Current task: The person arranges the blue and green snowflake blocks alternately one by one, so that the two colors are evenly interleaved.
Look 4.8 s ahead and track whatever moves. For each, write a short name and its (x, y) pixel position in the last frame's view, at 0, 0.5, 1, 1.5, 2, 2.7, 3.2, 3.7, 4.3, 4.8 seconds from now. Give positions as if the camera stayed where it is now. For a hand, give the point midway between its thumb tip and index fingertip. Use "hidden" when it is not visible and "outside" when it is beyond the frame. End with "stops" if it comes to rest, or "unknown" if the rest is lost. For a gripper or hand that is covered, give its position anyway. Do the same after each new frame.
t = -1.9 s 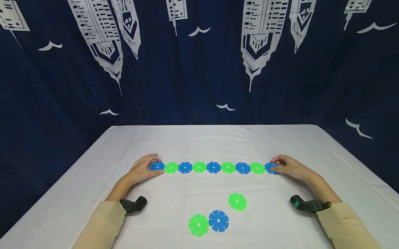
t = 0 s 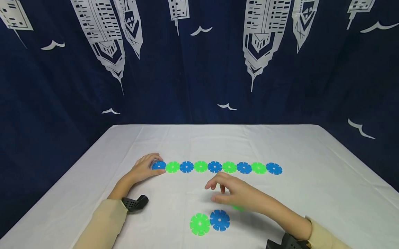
green snowflake block: (200, 224) (200, 224) (200, 223) (198, 222) (197, 218) (196, 218) (197, 217) (201, 210) (230, 176) (264, 156)
right hand: (213, 195) (203, 224) (203, 223) (202, 222) (201, 218) (200, 214) (200, 214) (205, 204) (233, 172) (268, 153)

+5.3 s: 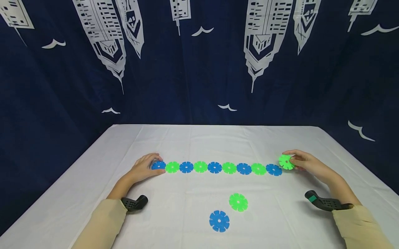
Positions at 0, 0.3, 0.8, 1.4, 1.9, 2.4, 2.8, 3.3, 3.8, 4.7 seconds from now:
green snowflake block: (287, 162) (292, 166) (290, 169) stops
right hand: (290, 157) (294, 162) (292, 165) (291, 166) (290, 165) (289, 159) (281, 155) (267, 159) (247, 178) (224, 218)

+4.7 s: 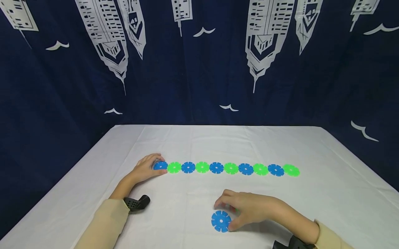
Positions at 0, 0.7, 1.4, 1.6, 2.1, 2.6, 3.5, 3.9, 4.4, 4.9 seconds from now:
blue snowflake block: (221, 221) (222, 220) (221, 220) (221, 220) (222, 215) (225, 213) (257, 168) (276, 157) (297, 162) (308, 166)
right hand: (225, 219) (224, 222) (226, 221) (225, 221) (225, 216) (227, 212) (258, 165) (280, 155) (302, 158) (313, 162)

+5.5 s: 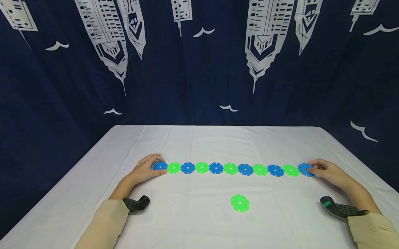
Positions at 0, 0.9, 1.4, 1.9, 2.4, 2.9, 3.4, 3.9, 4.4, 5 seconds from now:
green snowflake block: (240, 203) (240, 203) (240, 203) (240, 203) (240, 203) (240, 203) (240, 203) (240, 202) (239, 200) (238, 192)
right hand: (311, 166) (310, 164) (307, 157) (293, 156) (270, 167) (253, 190) (244, 202) (243, 203) (244, 200) (242, 191)

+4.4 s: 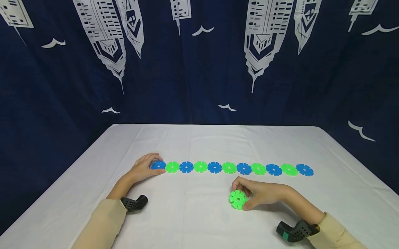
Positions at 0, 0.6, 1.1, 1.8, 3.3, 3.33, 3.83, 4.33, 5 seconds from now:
green snowflake block: (238, 199) (237, 192) (241, 188) (253, 177) (276, 158) (277, 158) (287, 151) (308, 150) (326, 165)
right hand: (242, 199) (240, 190) (244, 185) (256, 174) (278, 153) (279, 153) (292, 147) (311, 147) (328, 159)

